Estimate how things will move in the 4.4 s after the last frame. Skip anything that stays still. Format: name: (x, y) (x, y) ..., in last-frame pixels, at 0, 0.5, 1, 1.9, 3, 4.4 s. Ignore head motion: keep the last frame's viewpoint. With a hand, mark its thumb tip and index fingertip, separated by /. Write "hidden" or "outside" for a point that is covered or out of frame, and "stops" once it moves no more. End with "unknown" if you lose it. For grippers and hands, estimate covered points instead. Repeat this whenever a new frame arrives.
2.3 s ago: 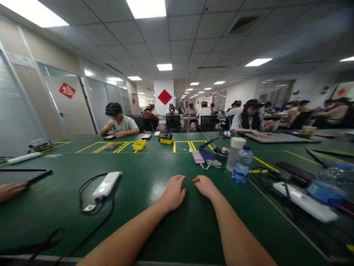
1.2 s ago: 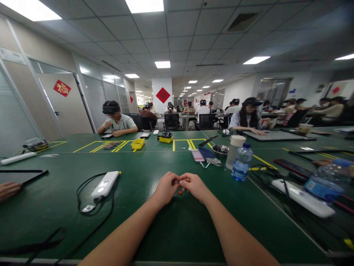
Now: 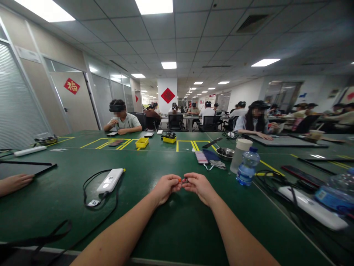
small metal clip: (186, 180) (185, 182) (185, 183) (185, 180) (185, 183) (183, 188)

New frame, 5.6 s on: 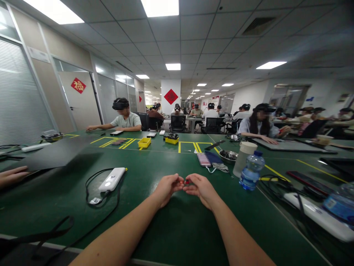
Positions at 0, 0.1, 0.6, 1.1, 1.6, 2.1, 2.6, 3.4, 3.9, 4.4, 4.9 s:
small metal clip: (186, 183) (186, 182) (186, 185) (186, 184) (186, 191) (186, 185) stops
left hand: (179, 176)/(183, 181) (177, 173)/(183, 181) (184, 187)/(184, 185) (178, 175)/(183, 181) (184, 189)/(184, 187) (182, 183)/(182, 181) (184, 187)/(183, 185) (183, 183)/(183, 182) (182, 182)/(184, 182) (180, 178)/(183, 181) (182, 185)/(183, 183)
right hand: (190, 176)/(187, 179) (193, 173)/(188, 178) (187, 187)/(187, 182) (190, 177)/(187, 181) (187, 190)/(186, 186) (192, 175)/(187, 179) (186, 186)/(186, 182) stops

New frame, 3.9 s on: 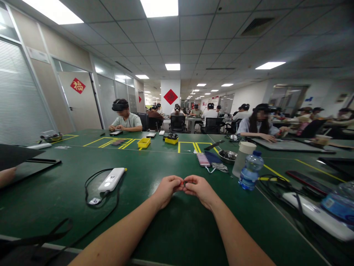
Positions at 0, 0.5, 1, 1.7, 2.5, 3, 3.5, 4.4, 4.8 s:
left hand: (181, 182)/(183, 182) (179, 178)/(183, 181) (182, 185)/(182, 183) (184, 188)/(183, 186) (177, 175)/(182, 180) (182, 184)/(182, 181) (182, 185)/(182, 182) (180, 181)/(181, 181) (183, 187)/(182, 185)

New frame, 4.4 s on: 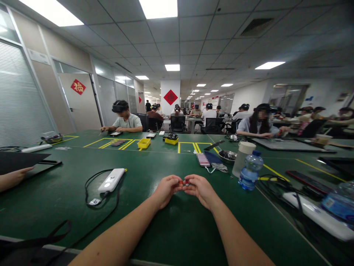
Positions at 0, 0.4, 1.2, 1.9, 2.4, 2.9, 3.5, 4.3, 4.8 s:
left hand: (179, 181)/(181, 181) (182, 188)/(182, 185) (182, 187)/(182, 184) (180, 183)/(182, 182) (182, 185)/(182, 183) (182, 183)/(182, 182) (182, 184)/(182, 182) (182, 188)/(182, 185) (179, 184)/(181, 181)
right hand: (189, 181)/(186, 179) (186, 188)/(185, 184) (186, 187)/(186, 183) (188, 183)/(186, 181) (186, 185)/(186, 181) (187, 183)/(186, 180) (185, 185)/(184, 180) (185, 189)/(184, 183) (187, 185)/(185, 180)

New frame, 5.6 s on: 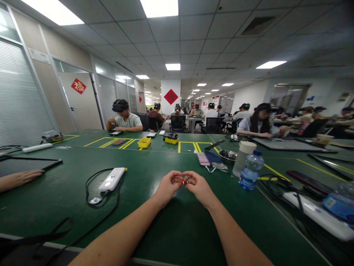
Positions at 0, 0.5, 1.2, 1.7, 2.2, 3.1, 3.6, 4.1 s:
left hand: (183, 185)/(182, 177) (183, 187)/(184, 183) (181, 180)/(185, 185) (184, 188)/(184, 186) (182, 183)/(184, 179) (178, 179)/(179, 176) (182, 187)/(181, 184) (180, 178)/(182, 176)
right hand: (186, 187)/(183, 176) (186, 188)/(183, 180) (187, 184)/(187, 183) (186, 187)/(185, 179) (188, 184)/(183, 177) (191, 182)/(190, 178) (186, 185)/(186, 182) (186, 180)/(184, 175)

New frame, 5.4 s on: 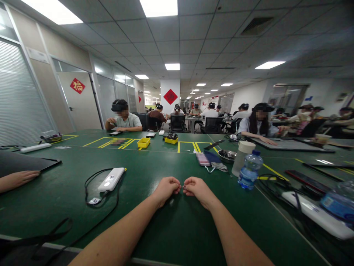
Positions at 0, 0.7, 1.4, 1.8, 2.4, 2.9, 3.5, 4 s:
small red plastic piece: (180, 187) (182, 179) (182, 179) (182, 179) (180, 179) (179, 177) (180, 181) (182, 190)
small metal clip: (184, 188) (185, 180) (185, 181) (184, 181) (184, 180) (186, 177) (187, 183) (185, 189)
left hand: (180, 187)/(181, 185) (180, 179)/(179, 177) (181, 186)/(183, 183) (180, 181)/(183, 178) (179, 183)/(182, 178) (179, 181)/(181, 175) (180, 180)/(181, 181) (183, 188)/(182, 186)
right hand: (185, 187)/(185, 185) (189, 179)/(188, 177) (187, 181)/(186, 179) (187, 180)/(184, 176) (187, 184)/(184, 176) (189, 181)/(185, 175) (189, 178)/(188, 180) (186, 186)/(185, 180)

